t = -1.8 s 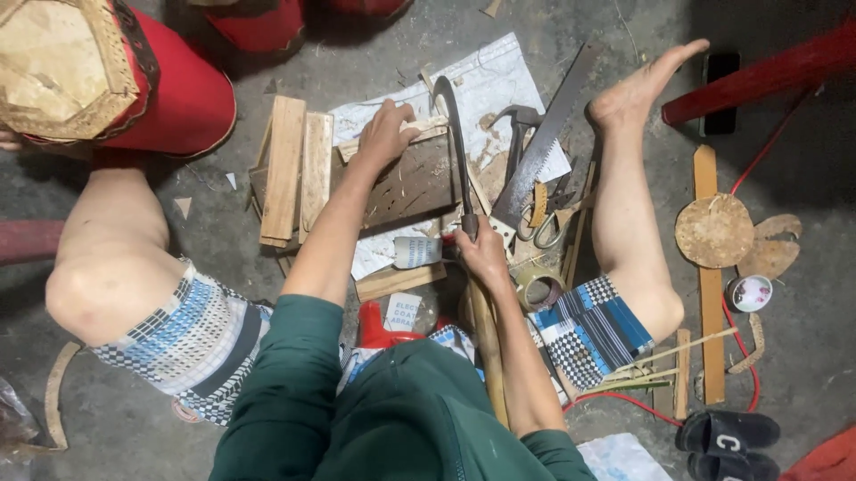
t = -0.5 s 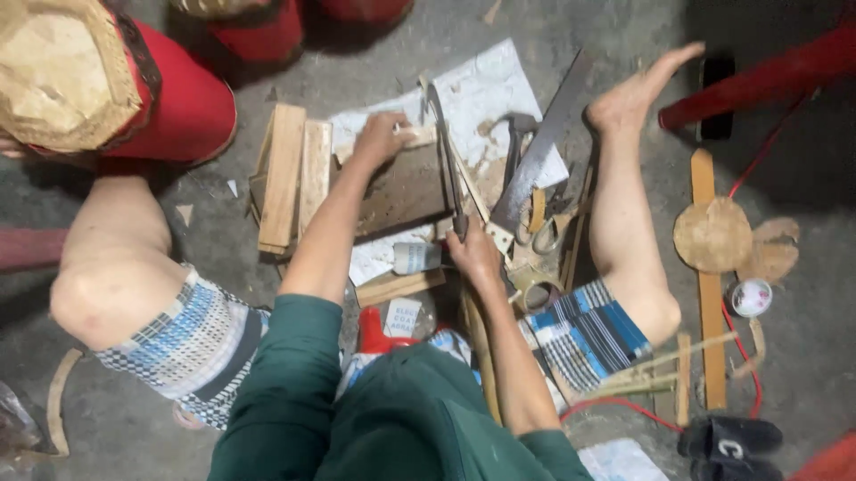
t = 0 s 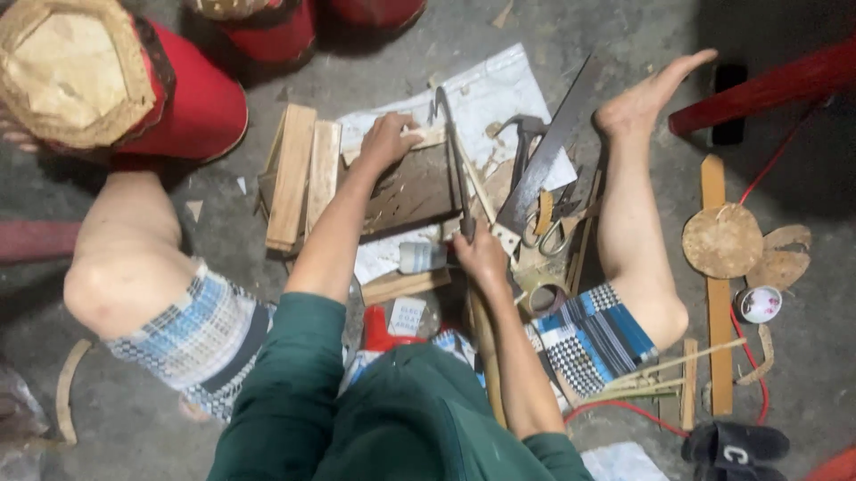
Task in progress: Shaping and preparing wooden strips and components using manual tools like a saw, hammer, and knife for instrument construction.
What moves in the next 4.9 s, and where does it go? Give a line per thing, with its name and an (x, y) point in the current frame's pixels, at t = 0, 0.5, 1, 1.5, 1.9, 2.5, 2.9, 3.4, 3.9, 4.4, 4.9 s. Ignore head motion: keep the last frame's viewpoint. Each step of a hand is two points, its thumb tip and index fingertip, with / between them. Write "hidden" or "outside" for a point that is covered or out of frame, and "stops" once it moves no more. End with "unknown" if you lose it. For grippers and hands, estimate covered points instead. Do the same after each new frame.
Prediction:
hooked billhook knife with wooden handle: (468, 227) (462, 223) (496, 232) (471, 236) (463, 235) (473, 233) (490, 225) (490, 225) (487, 220) (485, 217) (476, 228)
short pale wooden strip: (396, 144) (389, 140) (409, 165) (396, 143) (420, 114) (401, 148) (400, 151) (405, 151) (404, 142) stops
left hand: (413, 139)/(409, 132) (409, 139)/(406, 131) (425, 147)/(426, 143) (422, 136)/(414, 134) (433, 122)/(426, 126) (412, 146)/(412, 144) (408, 147)/(411, 144) (413, 147)/(411, 142) (412, 140)/(410, 134) (413, 140)/(410, 133) (414, 138)/(396, 131)
right hand: (448, 237)/(465, 227) (449, 237)/(458, 233) (486, 240)/(490, 247) (457, 246)/(465, 247) (458, 240)/(475, 237) (457, 239)/(469, 241) (467, 237)/(480, 232) (467, 232)/(481, 228) (469, 229)/(481, 226) (466, 229)/(477, 227) (459, 237)/(470, 239)

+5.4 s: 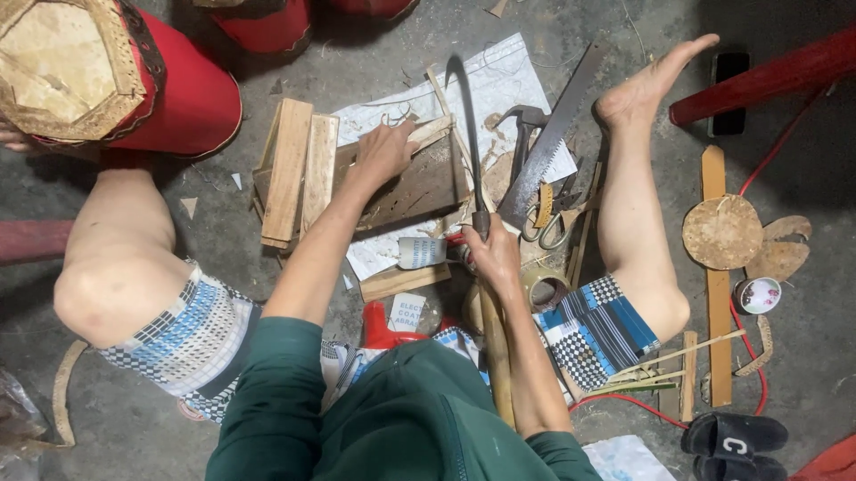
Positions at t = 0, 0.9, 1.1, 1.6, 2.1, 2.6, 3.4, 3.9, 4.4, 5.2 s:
hooked billhook knife with wooden handle: (481, 222) (462, 212) (474, 212) (489, 217) (499, 230) (514, 259) (514, 259) (514, 259) (514, 259) (494, 240)
short pale wooden strip: (405, 140) (407, 104) (410, 110) (411, 131) (465, 184) (497, 209) (512, 231) (507, 228) (438, 146) (424, 159)
left hand: (418, 144)/(411, 135) (412, 110)/(408, 116) (415, 109)/(409, 114) (413, 136)/(414, 135) (464, 198)/(482, 179) (487, 229)/(503, 188) (503, 241)/(515, 239) (501, 238)/(491, 241) (448, 171)/(446, 138) (441, 153)/(447, 140)
right hand: (464, 231)/(475, 231) (453, 223)/(474, 204) (458, 222)/(470, 215) (469, 217)/(472, 226) (499, 216)/(499, 225) (610, 245)/(532, 223) (535, 229)/(554, 216) (582, 206)/(546, 230) (537, 209)/(548, 207) (478, 242)/(485, 234)

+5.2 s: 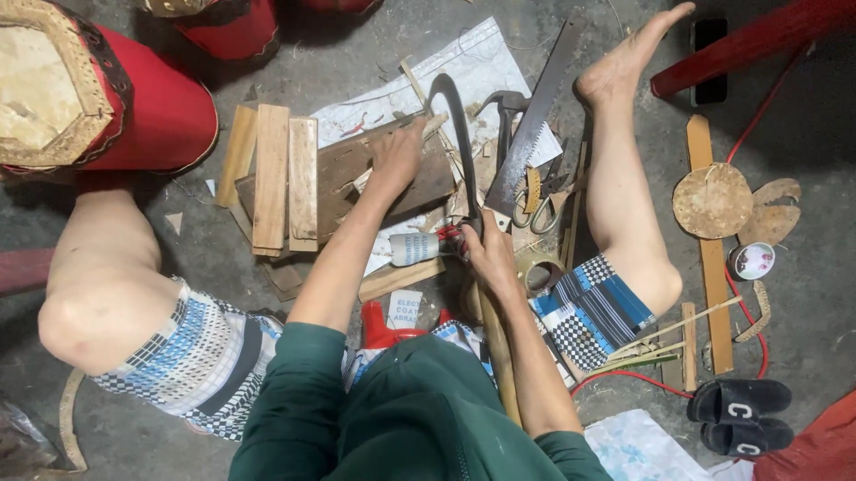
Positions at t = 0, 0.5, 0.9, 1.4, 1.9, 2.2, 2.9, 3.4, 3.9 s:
hooked billhook knife with wooden handle: (475, 223) (468, 224) (464, 217) (471, 207) (457, 204) (470, 207) (471, 209) (462, 214) (466, 208)
short pale wooden strip: (401, 150) (393, 153) (381, 140) (379, 133) (378, 127) (378, 136) stops
left hand: (417, 141)/(422, 128) (423, 151)/(419, 136) (420, 122)/(402, 131) (419, 118)/(400, 125) (418, 119)/(394, 126) (416, 117)/(395, 128) (408, 119)/(392, 130) stops
right hand: (463, 228)/(469, 219) (455, 227)/(461, 219) (451, 225)/(457, 215) (452, 212)/(459, 202) (448, 215)/(456, 199) (453, 221)/(462, 203) (454, 222)/(463, 210) (449, 223)/(454, 213) (448, 217)/(455, 204)

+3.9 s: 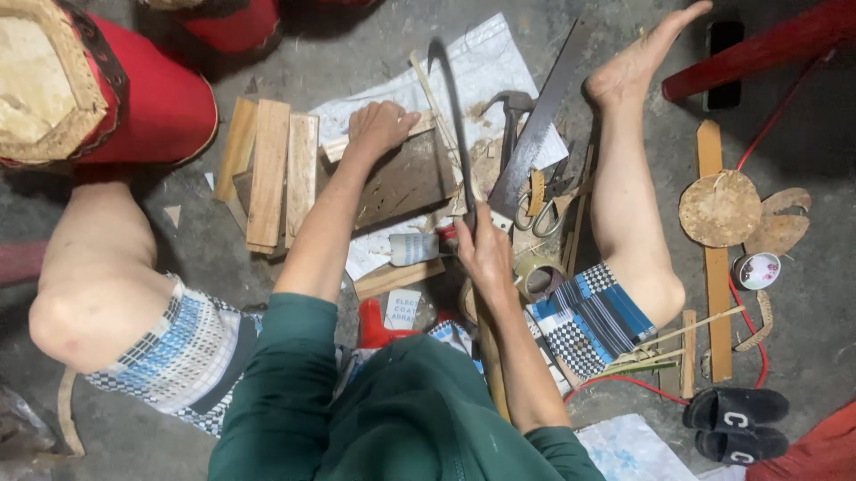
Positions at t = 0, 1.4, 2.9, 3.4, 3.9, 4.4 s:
hooked billhook knife with wooden handle: (471, 216) (500, 216) hidden (592, 279) (612, 345) (612, 345)
short pale wooden strip: (379, 138) (398, 135) (424, 174) (465, 174) (449, 246) hidden
left hand: (411, 118)/(400, 131) (418, 125)/(407, 131) (429, 136)/(430, 91) (473, 181)/(493, 165) (514, 256)/(526, 235) (465, 194)/(473, 182)
right hand: (452, 224)/(460, 210) (484, 217)/(498, 195) (565, 299)/(586, 282) (589, 287)/(589, 286) (530, 253)/(546, 264) (676, 195)/(678, 179)

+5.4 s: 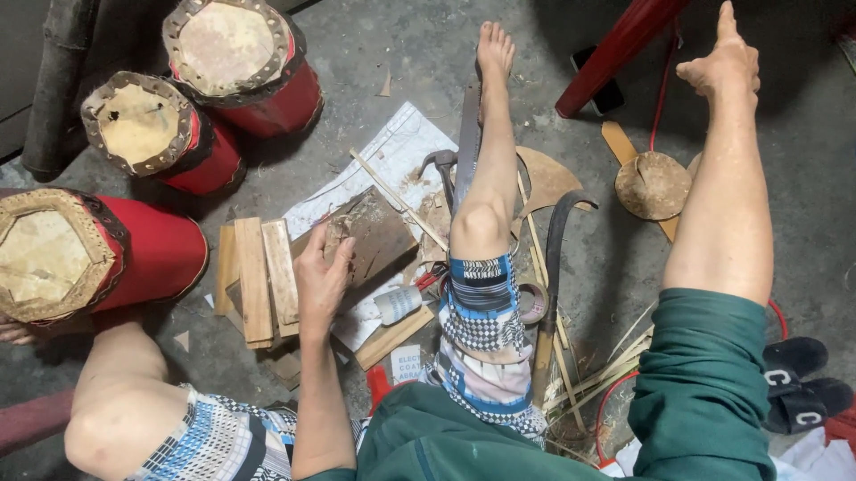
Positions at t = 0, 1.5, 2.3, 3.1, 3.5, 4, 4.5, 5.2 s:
short pale wooden strip: hidden (353, 257) (372, 246) (356, 261) (371, 244) (471, 216) (512, 245) (513, 247)
left hand: (352, 241)/(343, 236) (410, 267)/(386, 240) (414, 258)/(384, 232) (404, 254)/(390, 219) (391, 241)/(410, 252) (395, 243)/(399, 240) (349, 242)/(351, 232) (366, 242)/(364, 230)
right hand: (691, 74)/(731, 1) (400, 223)/(404, 244) (399, 215)/(404, 237) (414, 220)/(414, 239) (431, 221)/(407, 202) (590, 166)/(581, 152) (550, 198)/(550, 202) (723, 218)/(683, 211)

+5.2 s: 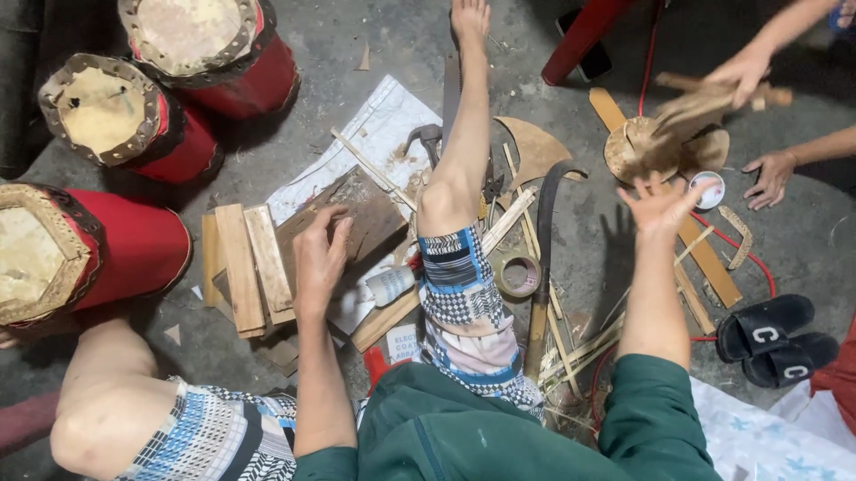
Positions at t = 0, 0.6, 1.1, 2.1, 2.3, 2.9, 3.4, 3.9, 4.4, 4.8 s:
hooked billhook knife with wooden handle: (542, 287) (542, 287) (542, 287) (542, 287) (542, 287) (535, 281) (538, 282) (516, 290) (556, 308) hidden
bundle of flat wooden boards and sticks: (695, 114) (650, 187) (516, 205) (307, 237) (305, 242) (300, 241) (303, 244) (302, 239) (312, 232) (347, 230)
left hand: (348, 220)/(346, 208) (347, 220)/(344, 209) (410, 233)/(397, 197) (300, 216)/(306, 212) (288, 222)/(296, 216) (285, 221)/(290, 215) (289, 221)/(294, 218) (289, 219)/(293, 215) (312, 219)/(296, 217) (345, 220)/(336, 217)
right hand: (712, 175)/(673, 172) (673, 189)/(649, 149) (525, 219)/(505, 205) (561, 290)/(583, 288) (556, 303)/(571, 303) (531, 271)/(553, 272) (533, 306)/(549, 299) (524, 313)/(525, 318) (560, 314)/(576, 324) (568, 245)/(571, 218)

